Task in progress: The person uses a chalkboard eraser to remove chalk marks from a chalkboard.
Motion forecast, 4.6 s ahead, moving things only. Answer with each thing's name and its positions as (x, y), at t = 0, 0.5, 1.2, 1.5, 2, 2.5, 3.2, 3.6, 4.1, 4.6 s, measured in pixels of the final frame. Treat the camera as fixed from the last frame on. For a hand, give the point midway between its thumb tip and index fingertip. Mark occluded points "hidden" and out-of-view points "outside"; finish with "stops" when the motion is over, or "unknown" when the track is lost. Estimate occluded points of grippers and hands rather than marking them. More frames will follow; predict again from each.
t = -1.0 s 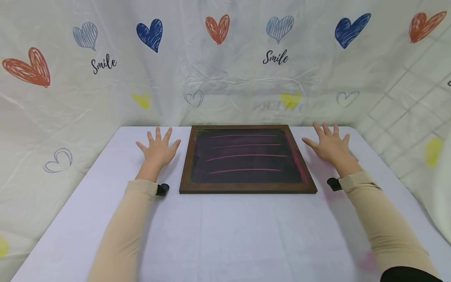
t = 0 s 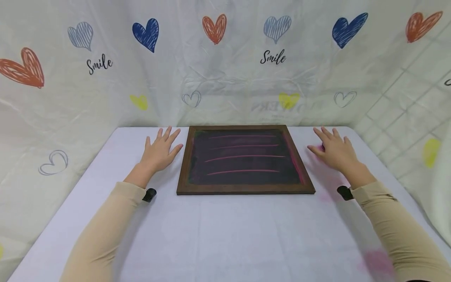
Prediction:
gray chalkboard eraser: (333, 150) (333, 150) (339, 150) (335, 149) (334, 148) (330, 146) (319, 143) (307, 150) (296, 164) (293, 166)
right hand: (318, 137) (330, 141) (338, 142) (338, 144) (337, 145) (333, 143) (320, 141) (306, 150) (295, 168) (293, 171)

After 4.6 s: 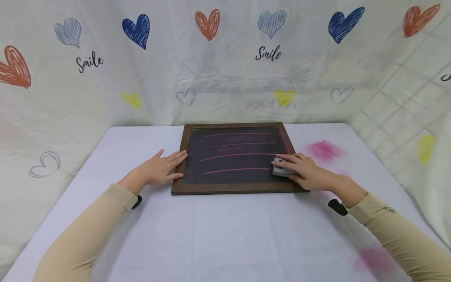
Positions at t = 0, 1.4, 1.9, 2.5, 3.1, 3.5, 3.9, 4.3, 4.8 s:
gray chalkboard eraser: (285, 167) (254, 166) (232, 168) (202, 172) (235, 166) (273, 163) (260, 164) (225, 168) (200, 173)
right hand: (288, 169) (254, 169) (233, 171) (202, 176) (234, 169) (274, 164) (261, 167) (225, 172) (200, 178)

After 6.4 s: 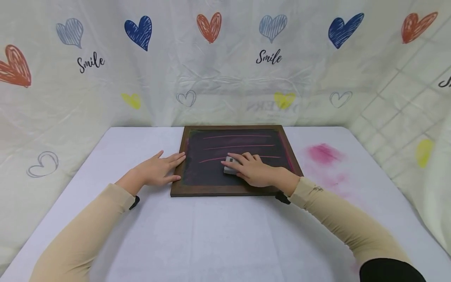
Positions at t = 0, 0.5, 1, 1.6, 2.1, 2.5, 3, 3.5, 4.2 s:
gray chalkboard eraser: (236, 166) (207, 171) (238, 165) (268, 164) (232, 168) (216, 171) (255, 163) (256, 163) (227, 171)
right hand: (235, 168) (207, 175) (238, 167) (269, 166) (232, 172) (216, 175) (255, 166) (257, 166) (228, 175)

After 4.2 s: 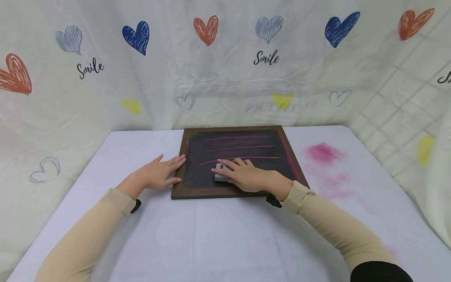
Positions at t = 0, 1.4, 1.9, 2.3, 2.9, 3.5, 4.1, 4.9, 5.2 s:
gray chalkboard eraser: (226, 172) (225, 168) (260, 161) (275, 158) (270, 154) (245, 154) (207, 160) (222, 157) (251, 154)
right hand: (227, 176) (226, 171) (260, 163) (276, 158) (271, 154) (246, 155) (206, 162) (223, 158) (251, 155)

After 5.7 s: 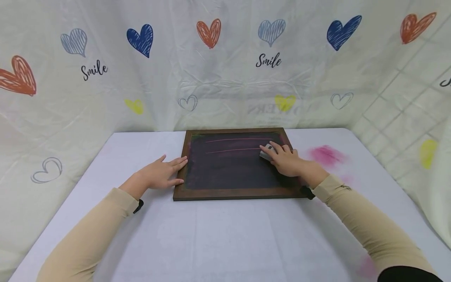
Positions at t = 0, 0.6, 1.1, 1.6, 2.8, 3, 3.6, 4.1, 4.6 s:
gray chalkboard eraser: (271, 154) (226, 158) (202, 167) (234, 157) (239, 154) (220, 159) (208, 165) (253, 155) (270, 152)
right hand: (271, 154) (226, 160) (200, 170) (234, 158) (239, 155) (220, 161) (208, 168) (255, 155) (272, 151)

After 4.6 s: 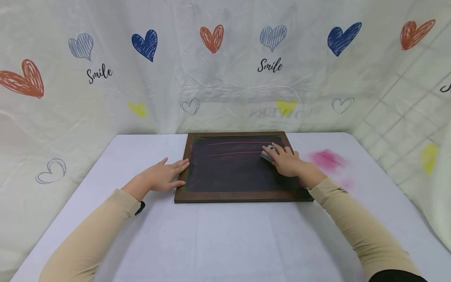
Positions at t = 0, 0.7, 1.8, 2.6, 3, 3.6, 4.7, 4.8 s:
gray chalkboard eraser: (271, 155) (278, 151) (259, 148) (215, 154) (205, 157) (253, 149) (234, 148) (225, 150)
right hand: (273, 154) (280, 149) (262, 145) (214, 154) (205, 158) (254, 147) (236, 148) (227, 149)

